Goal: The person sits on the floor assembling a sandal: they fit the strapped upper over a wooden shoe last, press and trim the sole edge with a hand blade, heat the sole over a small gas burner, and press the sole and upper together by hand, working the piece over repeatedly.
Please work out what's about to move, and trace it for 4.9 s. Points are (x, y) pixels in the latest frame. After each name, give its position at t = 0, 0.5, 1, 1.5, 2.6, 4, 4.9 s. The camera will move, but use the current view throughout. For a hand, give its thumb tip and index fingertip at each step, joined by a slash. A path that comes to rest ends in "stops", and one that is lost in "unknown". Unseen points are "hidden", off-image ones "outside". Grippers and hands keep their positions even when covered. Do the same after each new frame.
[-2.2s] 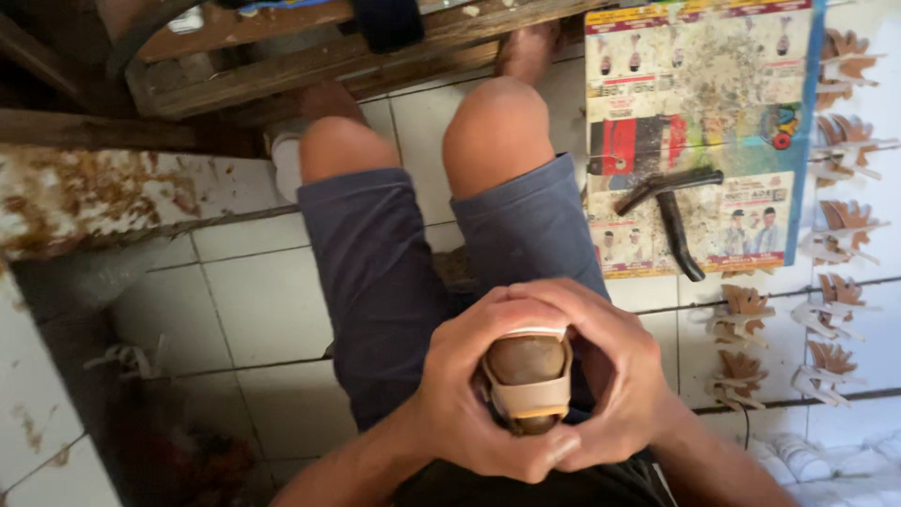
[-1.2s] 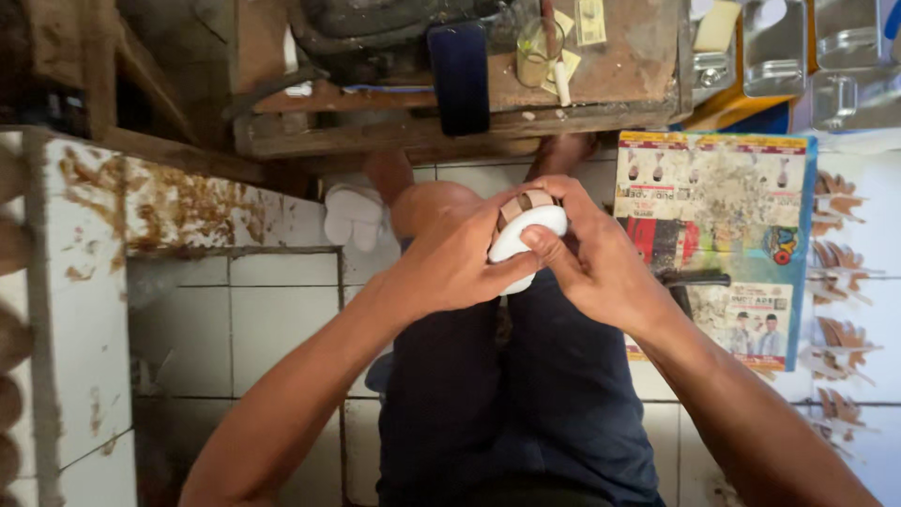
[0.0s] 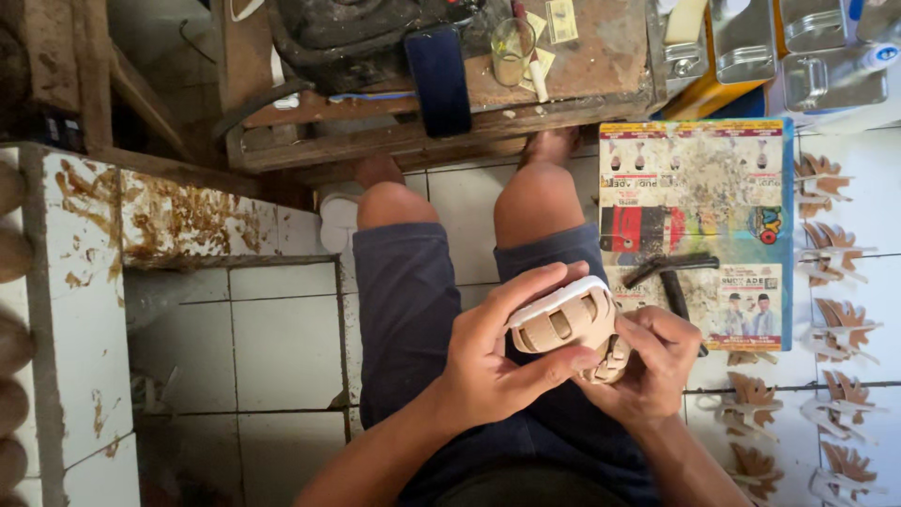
beige sandal with white sole on a wooden last: (566, 324) (577, 344) (577, 306) (588, 305) (768, 248) (493, 274) outside
left hand: (583, 359)/(556, 273) (568, 381)/(541, 304) (509, 276)/(549, 236) (532, 290)/(535, 240) (471, 287)/(486, 274) (474, 290)/(466, 229) outside
right hand: (566, 351)/(623, 321) (585, 379)/(627, 347) (574, 359)/(609, 305) (596, 348)/(638, 312) (794, 260)/(755, 253) (554, 296)/(517, 251) (477, 197)/(485, 174)

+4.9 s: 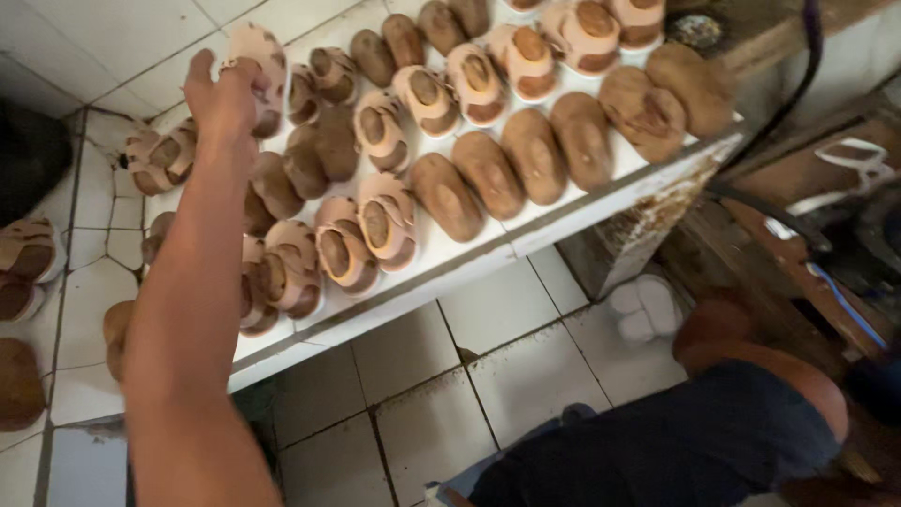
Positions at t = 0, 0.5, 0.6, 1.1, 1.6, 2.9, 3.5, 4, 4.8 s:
beige sandal with white sole on a wooden last: (259, 73) (259, 113) (259, 113) (259, 113) hidden hidden hidden hidden hidden
beige strapped sandal upper on a wooden last: (177, 149) (177, 149) (209, 105) outside outside hidden outside outside outside
white rubber sole: hidden hidden hidden hidden hidden hidden (669, 329) (640, 334) outside
left hand: (260, 75)/(221, 45) (229, 76)/(204, 88) (236, 97)/(216, 112) (118, 53)/(89, 28) (551, 352)/(555, 330) (680, 329)/(683, 311) (672, 331)/(672, 313) (653, 343)/(649, 334) outside

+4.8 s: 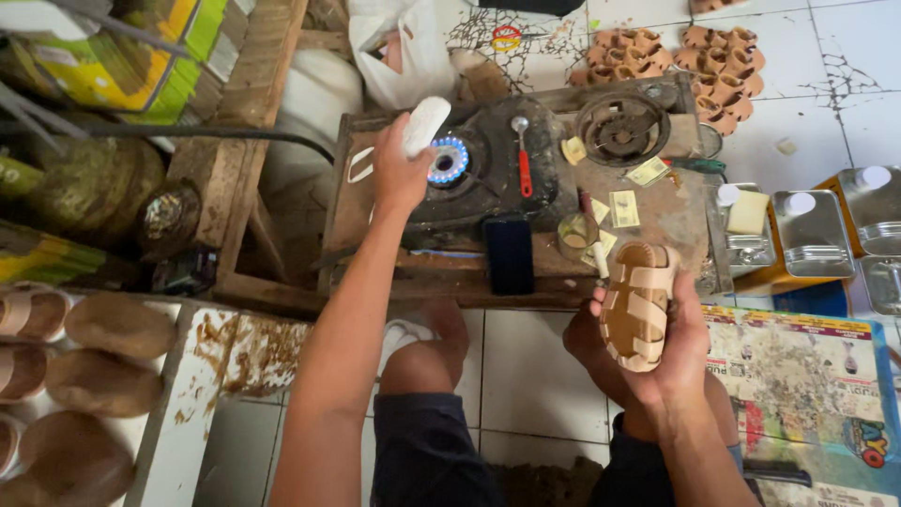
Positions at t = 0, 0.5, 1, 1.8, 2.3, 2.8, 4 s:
beige strapped sandal upper on a wooden last: (638, 304) (624, 310) (629, 320) (422, 106) (451, 148) (425, 131) (512, 190)
white rubber sole: (424, 125) (385, 122) (424, 140) (365, 185) (371, 183) (371, 182) (368, 173)
left hand: (437, 141)/(408, 100) (384, 109)/(364, 99) (431, 162)/(403, 119) (351, 172)/(351, 157) (321, 185)/(355, 155) (364, 174)/(362, 161) (321, 172)/(354, 141)
right hand: (687, 274)/(628, 266) (665, 277)/(619, 268) (669, 283)/(612, 277) (413, 102)/(427, 84) (437, 147)/(453, 129) (415, 123)/(426, 104) (502, 145)/(492, 156)

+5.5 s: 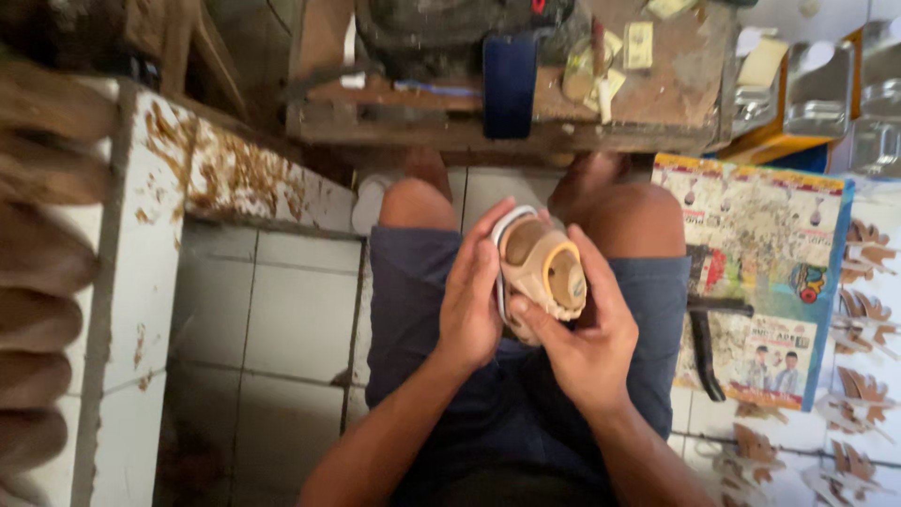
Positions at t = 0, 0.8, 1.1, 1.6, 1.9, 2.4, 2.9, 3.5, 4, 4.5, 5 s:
beige strapped sandal upper on a wooden last: (543, 276) (540, 327) (540, 331) (532, 341) (525, 344) (521, 348) (534, 346) (545, 396) (606, 435) (549, 461) (543, 444)
white rubber sole: (501, 261) (508, 276) (509, 281) (505, 288) (498, 295) (494, 299) (501, 307) (532, 340) (581, 392) (540, 402) (534, 391)
left hand: (484, 240)/(508, 203) (478, 300)/(514, 256) (479, 308)/(513, 264) (471, 320)/(508, 275) (462, 324)/(502, 281) (456, 327)/(496, 286) (471, 332)/(506, 288) (495, 314)/(538, 317) (529, 462)/(568, 371) (511, 398)/(540, 397) (509, 397)/(535, 393)
right hand: (519, 302)/(575, 234) (504, 353)/(571, 293) (504, 356)/(568, 297) (497, 362)/(559, 303) (489, 370)/(555, 311) (490, 376)/(548, 314) (501, 374)/(559, 306) (550, 404)/(557, 371) (655, 425)/(656, 374) (561, 469)/(575, 411) (551, 441)/(575, 389)

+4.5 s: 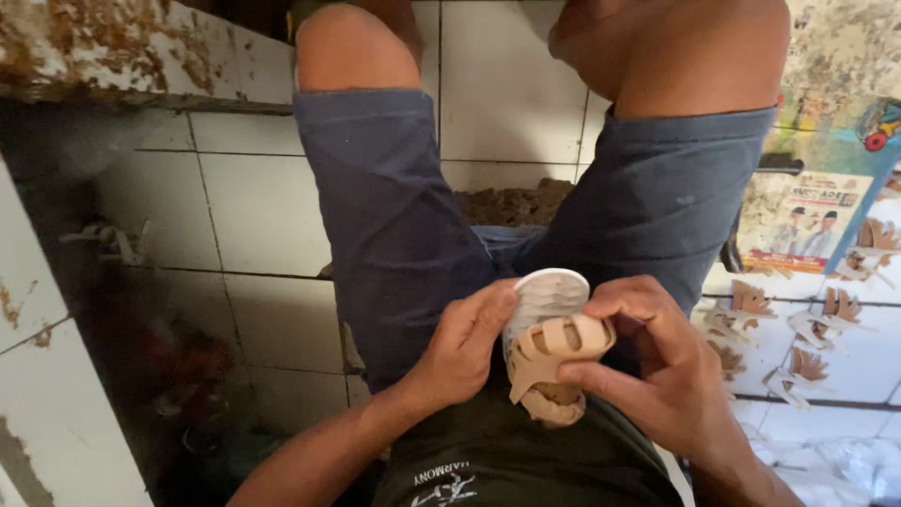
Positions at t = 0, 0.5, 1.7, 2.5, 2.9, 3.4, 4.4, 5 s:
beige strapped sandal upper on a wooden last: (555, 363) (547, 345) (506, 313) (493, 246) (498, 241) (480, 229) (537, 197) (548, 17)
white rubber sole: (543, 299) (536, 286) (544, 290) (535, 217) (542, 213) (526, 198) (592, 186) (549, 55)
left hand: (508, 296)/(542, 288) (506, 295)/(536, 284) (493, 302)/(510, 227) (500, 236)/(488, 160) (509, 235)/(496, 157) (483, 216)/(473, 129) (552, 212)/(518, 25) (574, 71)/outside
right hand: (569, 372)/(588, 310) (557, 343)/(589, 282) (572, 321)/(565, 250) (559, 288)/(566, 201) (566, 293)/(580, 185) (572, 275)/(588, 161) (522, 293)/(526, 197) (592, 77)/(615, 6)

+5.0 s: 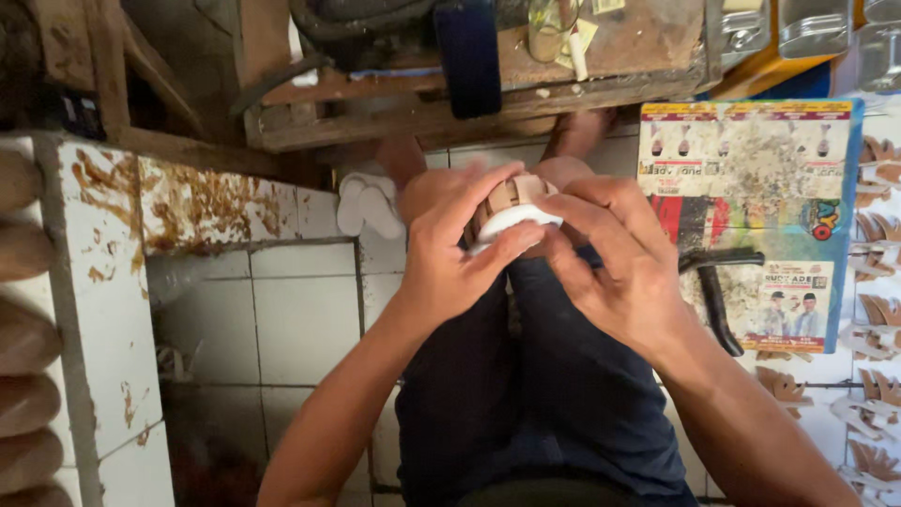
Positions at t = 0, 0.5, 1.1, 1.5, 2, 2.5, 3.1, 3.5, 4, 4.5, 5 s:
beige strapped sandal upper on a wooden last: (512, 201) (524, 237) (516, 334) (527, 349) (533, 342) (605, 350) (522, 310) (529, 308) (523, 306) stops
white rubber sole: (517, 221) (528, 262) (554, 313) (559, 320) (567, 319) (560, 327) (552, 294) (560, 295) (554, 292) stops
black T-shaped metal cobbler's hammer: (710, 276) (710, 276) (710, 276) (710, 276) (710, 276) (710, 276) (710, 274) (711, 283) (669, 292) (680, 339) (677, 366)
left hand: (534, 228)/(512, 163) (547, 260)/(526, 211) (501, 337)/(515, 259) (539, 376)/(537, 291) (549, 363)/(531, 277) (547, 305)/(576, 288) (498, 274)/(515, 236) (514, 289)/(528, 247) (507, 286)/(531, 250) (502, 269)/(525, 239) (480, 254)/(508, 233)
right hand: (548, 229)/(549, 196) (598, 268)/(547, 279) (575, 349)/(583, 284) (579, 344)/(574, 307) (597, 340)/(581, 303) (625, 398)/(599, 276) (692, 288)/(718, 244) (697, 272)/(648, 262) (592, 307)/(571, 288) (616, 347)/(589, 322) (622, 363)/(592, 335)

